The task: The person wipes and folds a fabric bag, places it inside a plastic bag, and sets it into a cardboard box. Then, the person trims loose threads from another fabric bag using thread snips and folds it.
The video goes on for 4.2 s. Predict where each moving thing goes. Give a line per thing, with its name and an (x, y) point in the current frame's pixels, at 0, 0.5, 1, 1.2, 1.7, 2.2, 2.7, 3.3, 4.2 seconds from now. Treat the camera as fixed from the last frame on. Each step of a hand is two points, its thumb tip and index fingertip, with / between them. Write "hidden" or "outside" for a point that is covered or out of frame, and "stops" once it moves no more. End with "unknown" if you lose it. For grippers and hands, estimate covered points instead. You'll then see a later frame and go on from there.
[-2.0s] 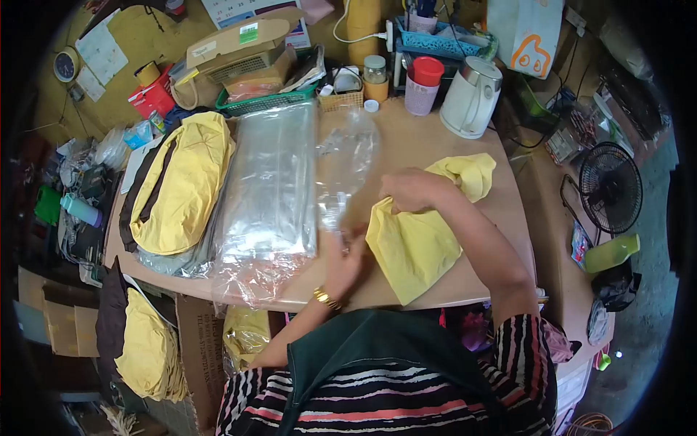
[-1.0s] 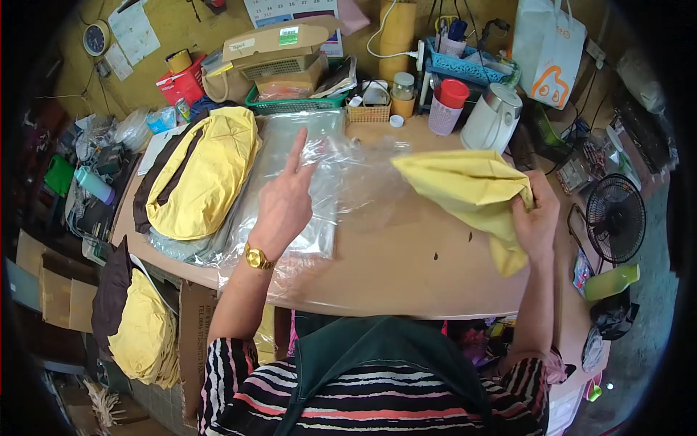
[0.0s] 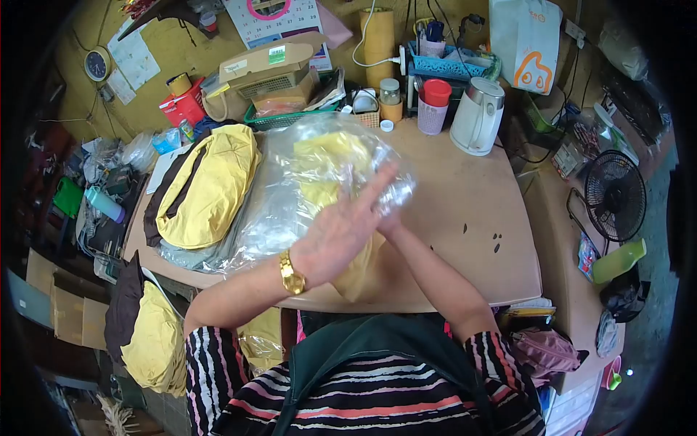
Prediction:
yellow fabric shoulder bag: (338, 185) (419, 128) (394, 236) (401, 233) (408, 249) (465, 206) (456, 220) (444, 240) (426, 243)
clear plastic bag: (338, 180) (417, 145) (395, 225) (401, 233) (414, 240) (464, 219) (459, 236) (454, 253) (440, 247)
left hand: (360, 215)/(386, 194) (359, 280)/(393, 250) (326, 305)/(361, 289) (375, 177)/(378, 147) (462, 193)/(457, 194) (466, 278)/(470, 221) (402, 271)/(403, 260) (393, 272)/(394, 272) (369, 244)/(375, 247)
right hand: (352, 189)/(357, 172) (476, 103)/(484, 86) (384, 246)/(378, 218) (372, 226)/(374, 195) (358, 233)/(362, 198) (416, 205)/(428, 179) unknown

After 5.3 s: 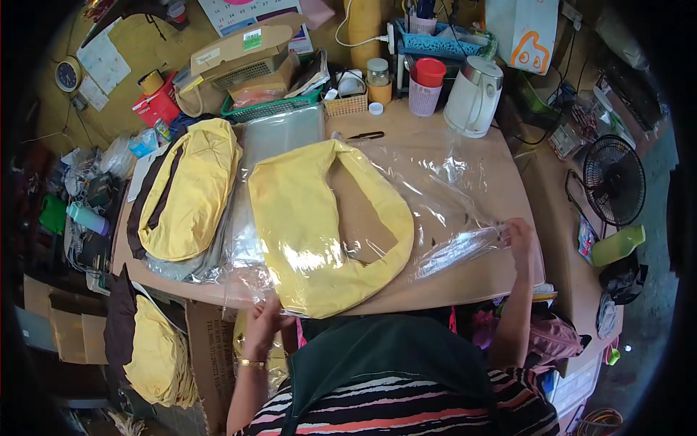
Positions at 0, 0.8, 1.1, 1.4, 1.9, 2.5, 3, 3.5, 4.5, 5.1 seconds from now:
yellow fabric shoulder bag: (318, 227) (330, 230) (329, 223) (320, 215) (240, 156) (332, 232) (300, 223) (300, 243) stops
clear plastic bag: (365, 223) (368, 217) (368, 216) (363, 194) (316, 141) (378, 230) (366, 206) (357, 233) (337, 223) (337, 224)
left hand: (270, 298)/(279, 297) (272, 165)/(262, 157) (269, 158)/(260, 160) (239, 147)/(245, 159) (156, 85)/(134, 88) (284, 275)/(245, 250) (243, 292)/(224, 269) (369, 186)/(370, 175) (216, 143)/(192, 138) (203, 147)/(193, 147)
right hand: (513, 228)/(510, 229) (452, 177)/(479, 167) (468, 149)/(469, 147) (481, 95)/(483, 104) (503, 101)/(504, 122) (481, 205)/(486, 186) (491, 139)/(491, 143) (451, 182)/(445, 187) (484, 184)/(493, 177) (511, 170)/(502, 173)

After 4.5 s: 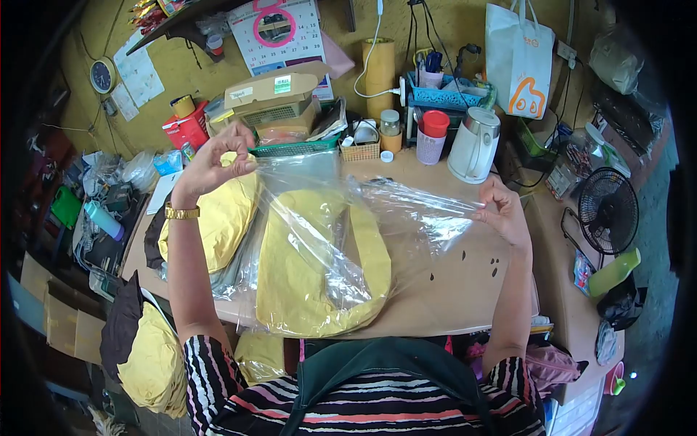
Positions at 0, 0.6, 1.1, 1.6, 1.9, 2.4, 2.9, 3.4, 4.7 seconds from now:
clear plastic bag: (348, 245) (349, 245) (345, 260) (339, 257) (333, 259) (336, 262) (331, 259) stops
left hand: (257, 172)/(237, 164) (248, 173)/(239, 172) (406, 227)/(402, 181) (379, 256)/(387, 260) (374, 251)/(386, 241) (385, 243)/(389, 239) (378, 251)/(370, 252) (391, 258)/(391, 249) (382, 283)/(380, 270)
right hand: (473, 220)/(480, 213) (495, 206)/(488, 209) (391, 217)/(389, 213) (411, 212)/(409, 206) (385, 222)/(390, 209) (398, 216)/(385, 207) (384, 254)/(385, 246) (399, 239)/(396, 237) (399, 278)/(396, 274)

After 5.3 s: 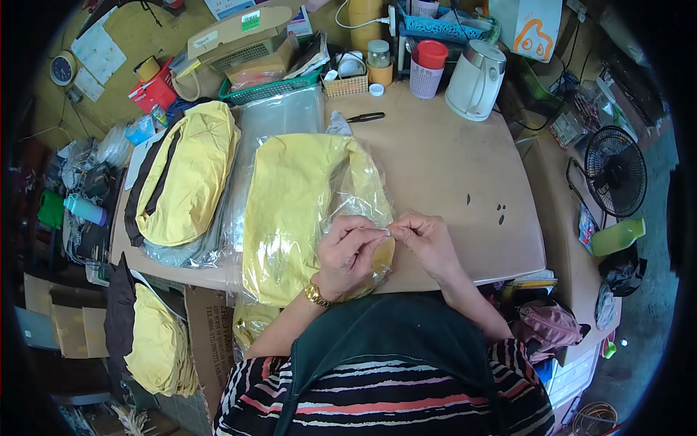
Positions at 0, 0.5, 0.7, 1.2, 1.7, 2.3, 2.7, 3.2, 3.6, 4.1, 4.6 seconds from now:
yellow fabric shoulder bag: (307, 213) (307, 213) (307, 213) (338, 192) (372, 176) (406, 194) (406, 189) (429, 192) (429, 194) (430, 188) (430, 188)
clear plastic bag: (319, 216) (323, 216) (322, 216) (367, 157) (339, 178) (356, 206) (346, 204) (381, 204) (392, 204) (371, 199) (383, 197)
left hand: (382, 237)/(382, 232) (382, 256)/(381, 254) (372, 258)/(370, 255) outside (215, 183)/(223, 177) (262, 215)/(265, 218) (252, 206)/(250, 206) (312, 208)/(305, 217) (316, 232)/(326, 211) (294, 224)/(296, 230) (315, 207)/(320, 209)
right hand: (393, 228)/(385, 227) (394, 198)/(406, 210) (401, 182)/(410, 194) (415, 248)/(428, 260) (462, 282)/(459, 275) (469, 179)/(473, 153) (406, 168)/(414, 148) (426, 166)/(431, 148) (427, 164)/(431, 152) (437, 158)/(443, 147) (438, 158)/(444, 147)

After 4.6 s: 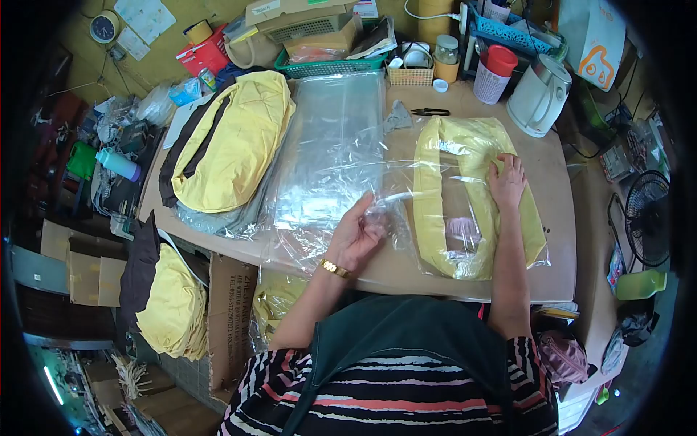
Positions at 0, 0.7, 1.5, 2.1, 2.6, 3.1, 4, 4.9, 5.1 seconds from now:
yellow fabric shoulder bag: (481, 196) (481, 196) (363, 162) (268, 305) (266, 298) stops
clear plastic bag: (441, 199) (440, 197) (286, 223) (259, 320) (261, 311) stops
yellow fabric bag with brown lining: (231, 142) (231, 142) (231, 142) (231, 142) (231, 142) (230, 142) (364, 218) (402, 216) (405, 215)
black thread snips: (430, 111) (430, 111) (430, 111) (430, 111) (430, 111) (425, 118) (473, 206) (502, 164) (437, 187)
left hand: (370, 197)/(374, 199) (366, 209)/(355, 175) (235, 262)/(226, 254) (267, 361)/(255, 363) (243, 324)/(224, 325) (237, 194)/(231, 170) (397, 234)/(391, 198) (450, 285)/(442, 242) (456, 273)/(448, 238)
right hand: (494, 168)/(502, 158) (492, 166)/(498, 153) (438, 103)/(425, 90) (254, 295)/(249, 284) (308, 209)/(306, 208) (429, 127)/(429, 116) (455, 198)/(442, 207) (486, 159)/(485, 158) (417, 187)/(412, 195)

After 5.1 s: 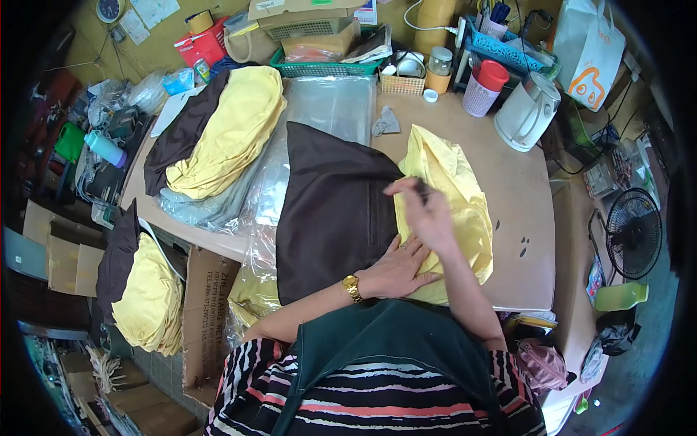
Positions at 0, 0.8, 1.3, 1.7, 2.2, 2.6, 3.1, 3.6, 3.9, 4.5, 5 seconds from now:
yellow fabric bag with brown lining: (387, 218) (393, 215) (370, 217) (373, 224) (374, 235) (379, 237) (377, 223) (412, 208) (416, 210) (422, 191) (436, 197)
black thread snips: (421, 191) (382, 143) (409, 173) (385, 174) (371, 155) (347, 163) (413, 174) (438, 147) (379, 141) (390, 187) (406, 194)
left hand: (436, 276)/(429, 242) (188, 405)/(115, 391) (348, 145)/(348, 135) (322, 147)/(335, 139) (306, 152)/(316, 163) (321, 150)/(333, 159) (284, 146)/(295, 149) (323, 140)/(311, 143) (365, 176)/(351, 179) (312, 196)/(311, 205) (342, 167)/(341, 170)
right hand: (402, 188)/(397, 197) (380, 150)/(385, 142) (392, 188)/(397, 181) (357, 177)/(365, 174) (363, 174)/(378, 146) (367, 173)/(363, 152) (395, 178)/(414, 157) (423, 146)/(427, 136) (366, 135)/(381, 136) (383, 185)/(391, 173) (402, 193)/(408, 185)

